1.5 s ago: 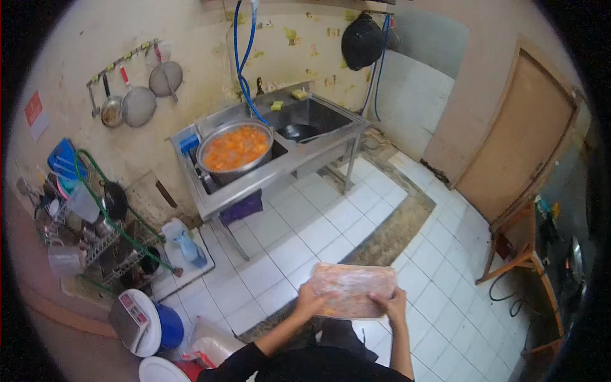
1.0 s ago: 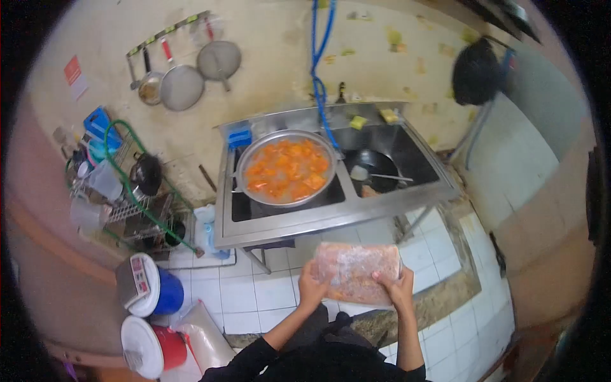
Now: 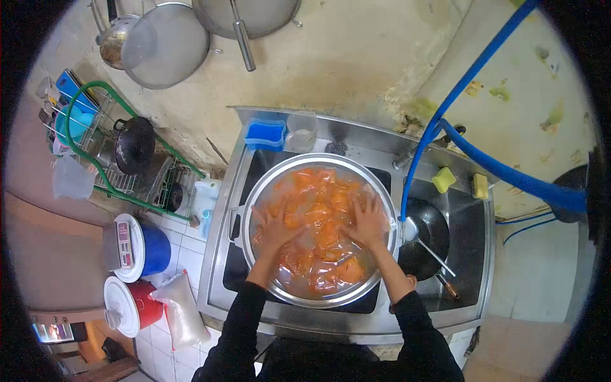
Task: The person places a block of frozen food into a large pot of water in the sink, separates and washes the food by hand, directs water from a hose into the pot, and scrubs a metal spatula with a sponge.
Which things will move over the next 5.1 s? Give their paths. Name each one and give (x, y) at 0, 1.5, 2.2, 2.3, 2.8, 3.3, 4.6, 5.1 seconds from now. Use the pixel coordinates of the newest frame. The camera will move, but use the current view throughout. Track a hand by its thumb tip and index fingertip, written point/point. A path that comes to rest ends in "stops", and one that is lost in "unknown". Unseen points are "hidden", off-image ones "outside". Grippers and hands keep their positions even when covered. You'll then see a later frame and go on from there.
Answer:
plastic-wrapped block of frozen food: hidden (344, 189) (475, 297) (479, 304) (479, 305) (477, 310) stops
bunch of orange food packets: (318, 232) (330, 237) (340, 244) (341, 242) (341, 242) (341, 242) (314, 224) (319, 224)
left hand: (306, 228)/(285, 199) (293, 263)/(280, 243) (294, 269)/(287, 255) (294, 271)/(288, 256) (294, 271)/(286, 258) (294, 269)/(285, 260) (286, 244)/(290, 243) (308, 235)/(305, 230)
right hand: (347, 224)/(356, 196) (352, 200)/(358, 194) (482, 309)/(483, 306) (484, 315)/(484, 312) (473, 313)/(473, 310) (477, 317)/(479, 309) (306, 233)/(315, 223) (325, 230)/(329, 216)

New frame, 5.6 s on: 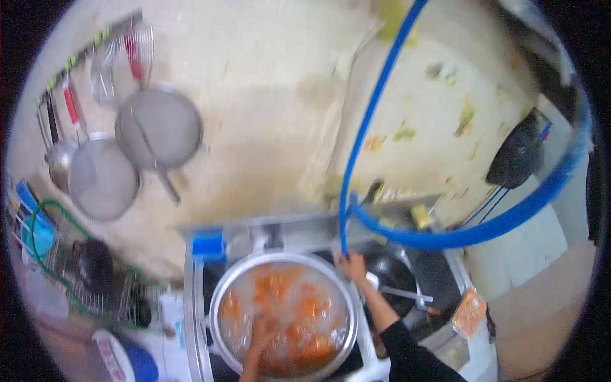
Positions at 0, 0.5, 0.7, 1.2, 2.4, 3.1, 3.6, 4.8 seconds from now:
blue water hose: (363, 129) (337, 35) (325, 36) (257, 5) (290, 98) (337, 84) (351, 61) (319, 123)
left hand: (278, 326)/(275, 320) (264, 290)/(261, 283) (263, 236)/(258, 224) (284, 192)/(279, 187) (286, 262)/(282, 256) (312, 254)/(305, 242) (314, 258)/(304, 246) (299, 274)/(292, 262)
right hand: (340, 256)/(344, 248) (278, 182)/(288, 182) (271, 227)/(278, 216) (326, 263)/(331, 250) (351, 272)/(347, 268) (357, 256)/(362, 235) unknown

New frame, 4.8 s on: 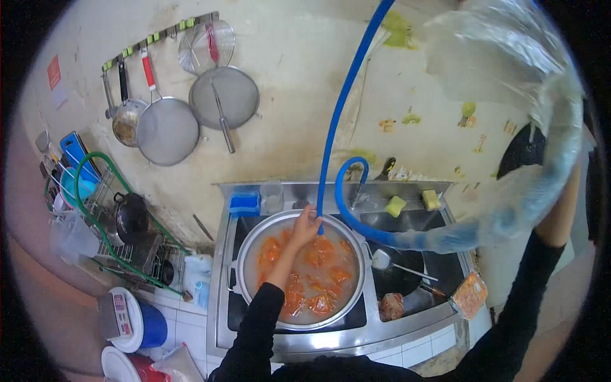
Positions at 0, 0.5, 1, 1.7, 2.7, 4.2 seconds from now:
blue water hose: (342, 100) (330, 109) (340, 123) (334, 125) (336, 140) (336, 140)
left hand: (321, 217)/(316, 207) (334, 217)/(330, 208) (321, 220)/(329, 218) (328, 227)/(338, 228) (291, 241)/(287, 239) (295, 249)/(302, 258)
right hand: (524, 50)/(512, 27) (376, 242)/(371, 239) (325, 234)/(320, 234) (325, 227)/(326, 223) (292, 244)/(296, 239) (305, 258)/(311, 251)

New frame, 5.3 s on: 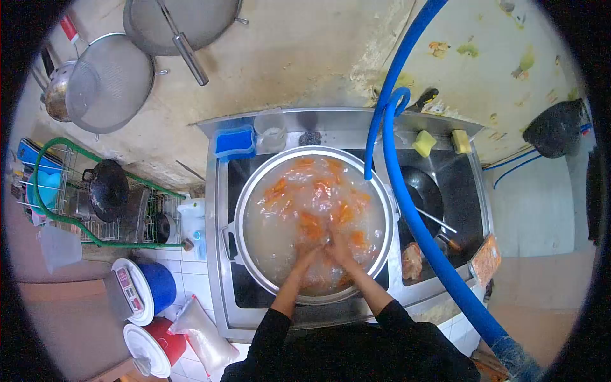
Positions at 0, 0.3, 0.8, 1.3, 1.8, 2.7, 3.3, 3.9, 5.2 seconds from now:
bunch of orange food packets: (313, 220) (324, 218) (328, 211) (327, 217) (332, 209) (321, 212) (324, 215) (310, 224) (316, 219)
left hand: (324, 245)/(311, 233) (323, 226)/(325, 223) (345, 207)/(341, 206) (329, 202)/(335, 208) (333, 193)/(335, 201) (323, 189)/(317, 179) (337, 210)/(323, 187) (328, 282)/(303, 248) (325, 239)/(328, 239)
right hand: (323, 244)/(326, 227) (338, 214)/(338, 210) (343, 217)/(350, 202) (344, 218)/(343, 207) (352, 207)/(352, 199) (340, 195)/(339, 184) (359, 209)/(357, 186) (335, 264)/(336, 244) (330, 237)/(333, 227)

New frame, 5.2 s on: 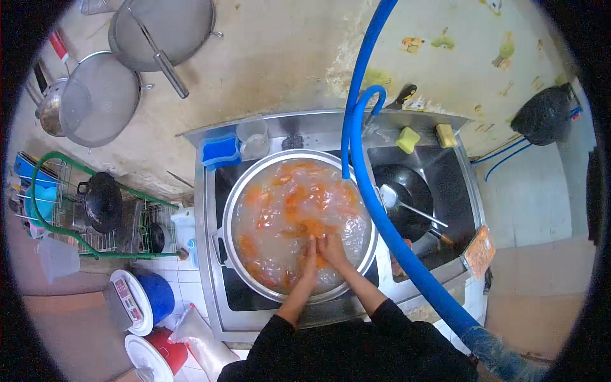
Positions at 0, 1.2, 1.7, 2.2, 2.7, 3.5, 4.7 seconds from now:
yellow-green sponge: (409, 139) hidden (238, 182) (212, 153) (232, 170) (310, 250) (212, 152)
bunch of orange food packets: (301, 220) (296, 214) (286, 230) (279, 235) (279, 234) (289, 225) (279, 233)
left hand: (311, 239)/(315, 240) (310, 210)/(309, 205) (286, 241)/(285, 238) (262, 256)/(260, 248) (255, 254)/(255, 249) stops
right hand: (316, 237)/(319, 227) (401, 143)/(410, 141) (253, 193)/(251, 173) (219, 154)/(219, 144) (238, 149)/(243, 165) (304, 244)/(307, 239) (210, 156)/(218, 150)

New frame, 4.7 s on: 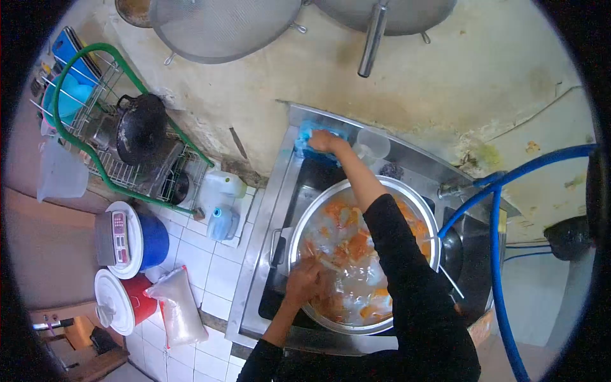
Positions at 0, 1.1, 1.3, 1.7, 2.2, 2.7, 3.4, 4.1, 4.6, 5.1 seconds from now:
yellow-green sponge: (310, 139) (391, 253) (362, 188) (335, 132) (425, 177) stops
bunch of orange food packets: (351, 258) (367, 259) (366, 260) (365, 257) (369, 259) (367, 258) (383, 255) (380, 253) (380, 258) (358, 266)
left hand: (323, 274)/(319, 269) (324, 272)/(323, 272) (324, 272)/(324, 270) (324, 272)/(324, 270) (325, 270)/(325, 257) (375, 226)/(360, 217) (387, 233)/(373, 224) (388, 218)/(382, 225) (389, 243)/(388, 229) (396, 221)/(391, 224)
right hand: (306, 142)/(313, 138) (386, 248)/(388, 247) (359, 187)/(363, 189) (331, 143)/(341, 139) (400, 196)/(416, 180) (371, 231)/(384, 217) (401, 246)/(418, 226) (394, 236)/(396, 227) (409, 254)/(412, 236) (384, 238)/(393, 225)

